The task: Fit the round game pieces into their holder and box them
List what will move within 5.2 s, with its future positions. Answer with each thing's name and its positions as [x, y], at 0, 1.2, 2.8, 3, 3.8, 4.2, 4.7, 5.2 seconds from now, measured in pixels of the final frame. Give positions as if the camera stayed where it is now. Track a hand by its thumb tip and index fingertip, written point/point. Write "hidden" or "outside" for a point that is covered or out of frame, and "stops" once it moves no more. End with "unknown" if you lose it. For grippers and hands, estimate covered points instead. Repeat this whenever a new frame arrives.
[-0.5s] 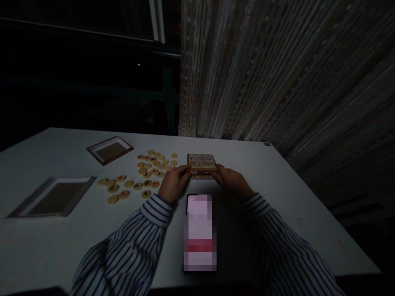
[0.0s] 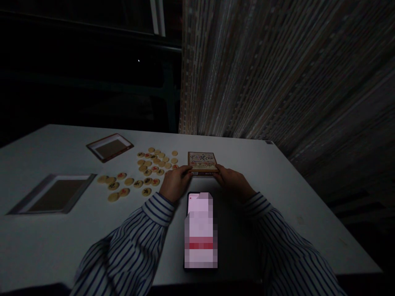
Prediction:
left hand: [191, 173]/[192, 167] [191, 174]/[195, 172] [194, 170]/[196, 170] [204, 165]/[202, 157] [203, 163]/[202, 154] [204, 163]/[198, 153] [199, 163]/[199, 159] [194, 162]/[195, 159]
right hand: [215, 176]/[216, 166] [217, 176]/[214, 171] [213, 177]/[209, 169] [213, 177]/[209, 170] [207, 163]/[205, 155] [209, 165]/[210, 156] [212, 166]/[211, 157] [213, 165]/[211, 165]

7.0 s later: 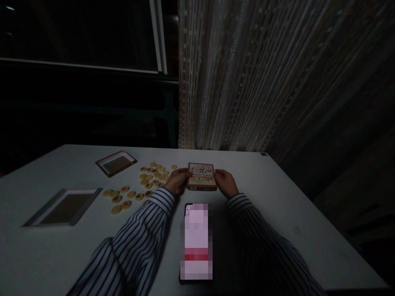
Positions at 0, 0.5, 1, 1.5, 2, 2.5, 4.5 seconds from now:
printed brown chess box: [201, 176] [205, 175] [207, 173] [211, 170] [220, 168] [229, 167] [245, 169]
left hand: [193, 173]/[191, 169] [195, 172]/[198, 170] [197, 169]/[199, 169] [200, 167]/[202, 167] [210, 165]/[211, 165] [218, 164]/[220, 164] [237, 167]/[235, 167]
right hand: [214, 173]/[213, 171] [216, 172]/[215, 170] [219, 171]/[219, 168] [224, 168]/[223, 166] [233, 166]/[234, 164] [241, 164]/[241, 163] [255, 167]/[253, 168]

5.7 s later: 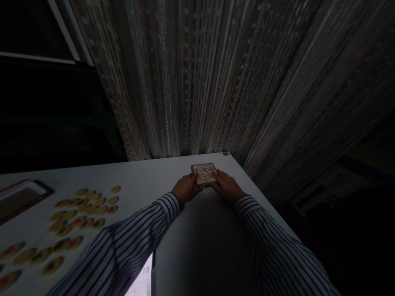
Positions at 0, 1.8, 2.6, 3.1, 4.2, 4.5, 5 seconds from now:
right hand: [211, 184]/[213, 172] [211, 182]/[213, 169] [213, 187]/[213, 173] [213, 187]/[213, 173] [204, 173]/[203, 165] [207, 172]/[209, 164] [212, 176]/[212, 169]

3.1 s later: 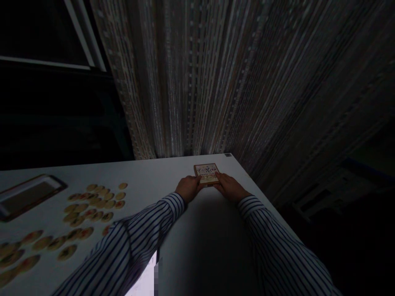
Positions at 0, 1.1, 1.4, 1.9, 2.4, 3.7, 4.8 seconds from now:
left hand: [203, 185]/[202, 178] [205, 181]/[199, 168] [205, 181]/[199, 168] [204, 181]/[199, 169] [192, 177]/[191, 173] [110, 292]/[123, 264] outside/[118, 282]
right hand: [215, 186]/[216, 173] [207, 172]/[205, 165] [209, 172]/[211, 164] [214, 176]/[214, 169] [213, 175]/[213, 167] [160, 288]/[153, 262] outside/[149, 273]

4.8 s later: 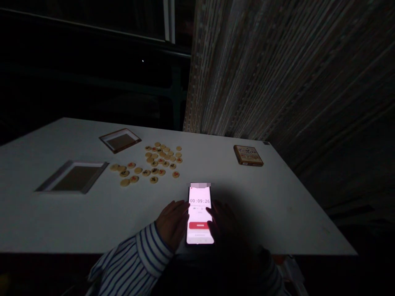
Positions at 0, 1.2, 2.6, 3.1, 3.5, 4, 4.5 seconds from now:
left hand: [184, 217]/[190, 205] [146, 196]/[148, 188] [42, 195]/[35, 190] [19, 195]/[21, 189] [26, 193]/[31, 186] [31, 193]/[35, 186] [31, 191]/[37, 184]
right hand: [210, 223]/[206, 209] [208, 194]/[202, 185] [126, 166]/[125, 167] [120, 161]/[121, 163] [113, 162]/[118, 167] [105, 164]/[112, 166] [102, 163]/[107, 169]

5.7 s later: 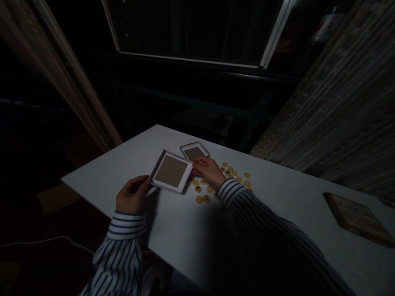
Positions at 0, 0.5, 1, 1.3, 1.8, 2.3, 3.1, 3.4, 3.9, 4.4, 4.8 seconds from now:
empty white cardboard box tray: [171, 171] [183, 172] [197, 173] [203, 170] [220, 173] [239, 176] [268, 182] [279, 187] [290, 190] [296, 198] [294, 204]
left hand: [151, 179]/[147, 177] [165, 180]/[162, 177] [181, 183]/[177, 177] [187, 182]/[182, 175] [204, 181]/[199, 175] [221, 184]/[215, 178] [253, 192]/[239, 179] [263, 194]/[249, 181] [272, 197]/[260, 185] [276, 203]/[270, 192] [273, 209]/[268, 198]
right hand: [193, 164]/[192, 162] [204, 162]/[202, 159] [218, 162]/[216, 158] [225, 168]/[223, 158] [238, 178]/[234, 167] [258, 184]/[253, 172] [290, 191]/[285, 177] [303, 196]/[297, 182] [313, 213]/[307, 191] [316, 224]/[313, 197] [306, 231]/[313, 205]

